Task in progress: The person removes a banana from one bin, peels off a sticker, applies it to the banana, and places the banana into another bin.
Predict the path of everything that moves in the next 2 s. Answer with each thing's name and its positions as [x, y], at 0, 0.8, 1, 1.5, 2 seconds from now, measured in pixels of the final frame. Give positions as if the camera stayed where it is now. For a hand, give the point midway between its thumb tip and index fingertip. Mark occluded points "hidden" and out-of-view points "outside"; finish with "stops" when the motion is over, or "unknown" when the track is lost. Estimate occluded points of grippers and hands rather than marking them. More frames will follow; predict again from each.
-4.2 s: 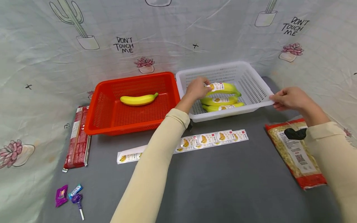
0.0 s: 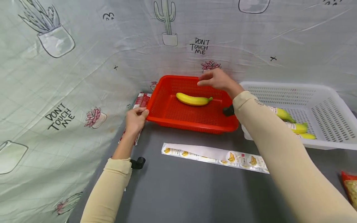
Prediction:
right hand: [199, 81] [190, 101] [190, 101] [191, 97] unknown

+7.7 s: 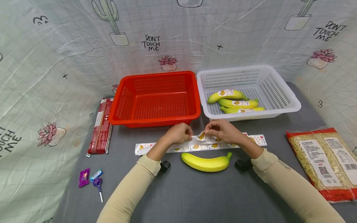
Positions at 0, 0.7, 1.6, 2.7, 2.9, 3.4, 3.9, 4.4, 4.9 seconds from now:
white sticker with banana picture: [206, 137] [207, 140] [205, 143] [206, 151] [206, 159] stops
long white sticker backing strip: [195, 140] [195, 145] [193, 148] stops
left hand: [191, 139] [195, 136] [199, 141] [197, 150] [197, 157] [196, 160] [199, 160] [199, 163] [199, 163]
right hand: [204, 134] [206, 136] [205, 139] [213, 153] [214, 161] [214, 164] [213, 164] [213, 163] [209, 162]

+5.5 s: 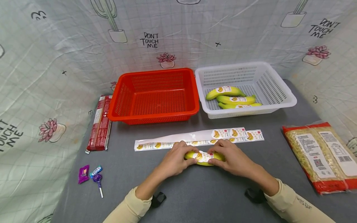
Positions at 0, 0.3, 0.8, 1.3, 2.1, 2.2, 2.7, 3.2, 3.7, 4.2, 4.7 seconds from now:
yellow banana with green stem: [204, 159] [204, 158] [205, 159] [205, 159] [205, 159] [205, 158] [213, 140] [233, 100] [239, 99] [241, 102] hidden
white sticker with banana picture: [204, 157] [204, 157] [203, 157] [203, 157] [204, 157] [204, 157] [209, 140] [231, 98] [239, 97] [241, 101] hidden
left hand: [197, 158] [196, 157] [195, 156] [195, 156] [195, 156] [194, 156] [198, 139] [220, 99] [230, 97] [232, 101] unknown
right hand: [207, 159] [207, 159] [220, 140] [296, 82] [293, 104] stops

